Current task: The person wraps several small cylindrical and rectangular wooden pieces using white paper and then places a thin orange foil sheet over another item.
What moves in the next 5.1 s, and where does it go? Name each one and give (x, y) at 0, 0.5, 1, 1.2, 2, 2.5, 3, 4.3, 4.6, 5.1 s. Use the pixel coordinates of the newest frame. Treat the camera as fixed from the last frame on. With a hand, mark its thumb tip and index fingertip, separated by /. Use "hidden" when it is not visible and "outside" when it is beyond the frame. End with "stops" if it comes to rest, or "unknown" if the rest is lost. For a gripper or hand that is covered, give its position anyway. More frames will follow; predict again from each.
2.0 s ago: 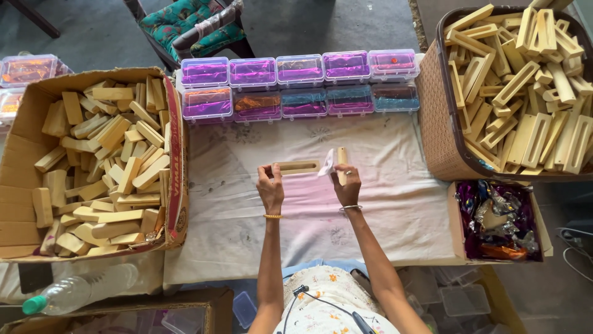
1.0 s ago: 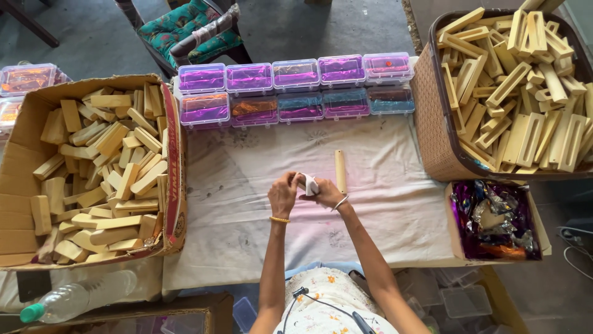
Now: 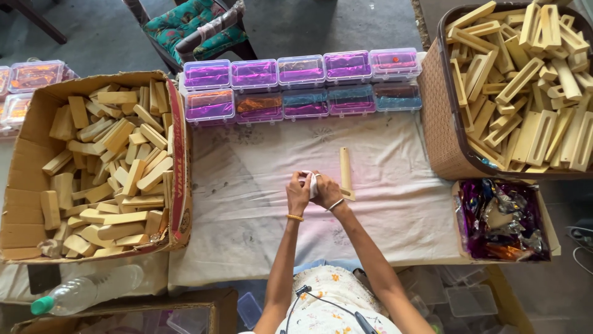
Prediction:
slotted wooden block: (328, 188) (321, 176) (318, 191) (322, 193) (310, 180) (311, 186) (321, 185) (300, 163) (301, 170) (312, 179)
small white cloth: (313, 186) (323, 173) (321, 185) (324, 185) (320, 182) (319, 191) (306, 184) (324, 177) (336, 166) (316, 176)
left hand: (310, 173)/(306, 174) (322, 156)/(319, 155) (312, 161)/(313, 158) (312, 162)/(312, 158) (295, 163)/(292, 169) (296, 163)/(294, 171) (299, 170)/(300, 178) (304, 163)/(304, 165) (297, 167)/(303, 169) (311, 173)/(308, 181)
right hand: (307, 193)/(311, 173) (313, 177)/(324, 162) (306, 188)/(306, 191) (309, 181)/(303, 186) (322, 183)/(322, 175) (312, 197)/(320, 186) (297, 190)/(306, 173) (324, 166)/(318, 168) (333, 163)/(337, 162) (312, 182)/(316, 167)

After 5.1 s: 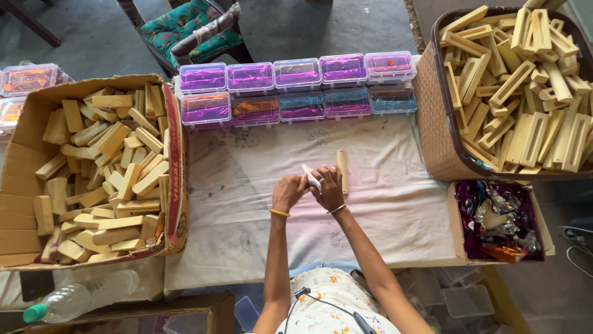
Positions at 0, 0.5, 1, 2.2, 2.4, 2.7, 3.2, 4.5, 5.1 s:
slotted wooden block: (308, 182) (306, 186) (314, 204) (304, 189) (323, 214) (308, 193) (318, 193) (300, 188) (300, 193)
small white cloth: (312, 178) (321, 184) (315, 197) (310, 194) (324, 198) (314, 194) (300, 193) stops
left hand: (307, 176)/(304, 184) (301, 172)/(298, 180) (311, 173)/(302, 180) (307, 176)/(307, 176) (323, 184)/(321, 182) (302, 176)/(301, 180) (293, 174)/(294, 180) (293, 169)/(291, 173) (288, 178)/(288, 180)
right hand: (308, 185)/(312, 170) (309, 189)/(322, 180) (298, 207)/(300, 206) (298, 201)/(301, 196) (308, 212)/(314, 213) (301, 205)/(305, 197) (302, 189)/(300, 182) (286, 211)/(292, 180) (298, 192)/(300, 186)

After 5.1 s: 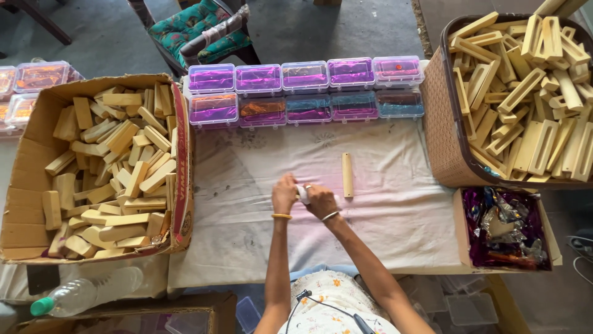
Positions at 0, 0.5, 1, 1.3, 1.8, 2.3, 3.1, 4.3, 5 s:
slotted wooden block: (304, 194) (312, 199) (305, 194) (306, 198) (298, 171) (324, 173) (305, 176) (286, 173) (287, 176)
small white cloth: (303, 194) (320, 202) (306, 193) (317, 200) (321, 180) (311, 172) (341, 159) (306, 190) (315, 180)
left hand: (293, 179)/(293, 180) (304, 172)/(307, 181) (290, 172)/(295, 182) (289, 172)/(293, 182) (298, 170)/(301, 168) (303, 179)/(319, 186) (294, 171)/(308, 178) (282, 169)/(289, 173) (278, 170)/(290, 166)
right hand: (302, 192)/(304, 187) (311, 217)/(311, 209) (301, 198)/(304, 184) (310, 214)/(314, 206) (311, 178)/(323, 171) (311, 182)/(314, 164) (340, 163)/(352, 154) (310, 178)/(319, 175) (318, 175)/(323, 161)

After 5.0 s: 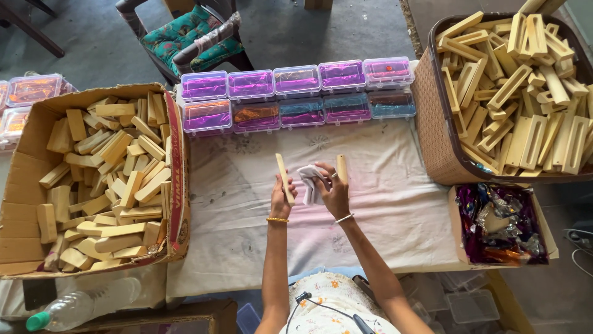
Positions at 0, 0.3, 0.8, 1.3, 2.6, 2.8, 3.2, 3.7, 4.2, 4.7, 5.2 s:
slotted wooden block: (284, 179) (294, 171) (312, 181) (311, 167) (326, 184) (309, 196) (286, 189) (262, 181) (260, 187) stops
slotted wooden block: (343, 173) (343, 173) (343, 173) (343, 173) (343, 173) (343, 173) (343, 173) (339, 172) (319, 172) (317, 182) (298, 174)
small white cloth: (311, 182) (294, 177) (316, 167) (305, 167) (306, 185) (317, 189) (336, 181) (339, 185) (326, 202) (336, 181) (319, 170)
left hand: (275, 174)/(287, 170) (270, 176)/(298, 168) (294, 178)/(315, 175) (289, 182)/(303, 186) (290, 176)/(308, 181) (305, 177)/(312, 190) (285, 189)/(280, 185) (279, 195)/(274, 184) (314, 198)/(295, 180) (308, 182)/(306, 181) (287, 170)/(288, 168)
right hand: (315, 177)/(318, 163) (282, 205)/(286, 179) (311, 176)/(318, 161) (294, 184)/(298, 162) (300, 197)/(300, 182) (311, 190)/(317, 183) (333, 183)/(339, 176) (336, 194)/(343, 178) (324, 199)/(331, 189) (331, 181)/(339, 172) (309, 178)/(314, 171)

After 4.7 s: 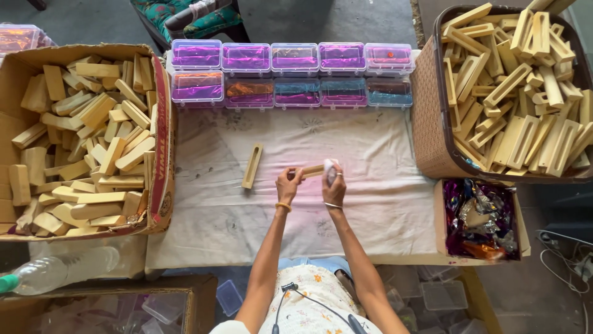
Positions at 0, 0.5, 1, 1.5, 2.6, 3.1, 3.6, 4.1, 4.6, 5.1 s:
slotted wooden block: (313, 171) (296, 161) (309, 170) (304, 169) (306, 170) (301, 171) (310, 161) (311, 165) (305, 162) (309, 165)
small white cloth: (330, 171) (314, 158) (304, 170) (316, 159) (314, 167) (323, 174) (330, 159) (333, 153) (322, 153) (320, 161)
left hand: (302, 169)/(299, 168) (282, 156)/(282, 153) (288, 161)/(289, 160) (291, 161)/(291, 160) (295, 155)/(294, 155) (282, 153)/(284, 159) (293, 159)/(300, 174) (296, 160)/(296, 176) (288, 157)/(290, 171) (291, 159)/(295, 164)
right hand: (325, 171)/(334, 162) (303, 166)/(309, 158) (291, 180)/(296, 167) (316, 164)/(319, 158) (311, 170)/(315, 161) (319, 173)/(320, 167) (327, 167)/(328, 156) (326, 160)/(329, 151) (317, 162)/(319, 149) (316, 163)/(318, 158)

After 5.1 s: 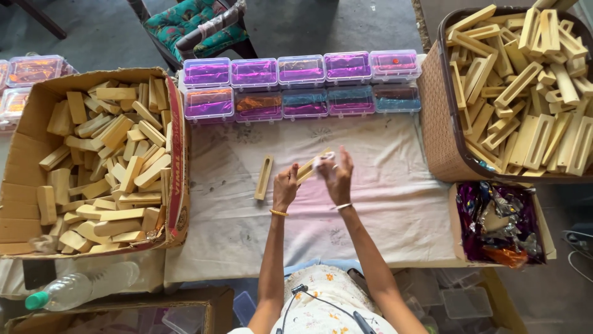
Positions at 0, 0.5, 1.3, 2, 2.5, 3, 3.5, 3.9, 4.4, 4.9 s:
slotted wooden block: (312, 167) (320, 157) (309, 162) (321, 167) (323, 191) (321, 193) (318, 179) (293, 161) (311, 184) (311, 179)
small white cloth: (324, 163) (320, 172) (311, 176) (324, 179) (346, 173) (349, 184) (341, 173) (314, 180) (320, 162) (323, 157)
left hand: (296, 163)/(301, 169) (314, 169)/(316, 171) (307, 170)/(308, 180) (314, 177)/(314, 194) (317, 193)/(308, 204) (313, 189)/(312, 203) (305, 167)/(302, 166) (299, 167)/(302, 165) (308, 176)/(313, 191) (310, 177)/(314, 182)
right hand: (321, 166)/(323, 161) (324, 173)/(328, 163) (313, 174)/(314, 169) (331, 167)/(321, 164) (335, 168)/(335, 172) (342, 175)/(338, 173) (333, 166)/(338, 171) (311, 184)/(311, 173) (317, 173)/(317, 157) (321, 174)/(321, 156)

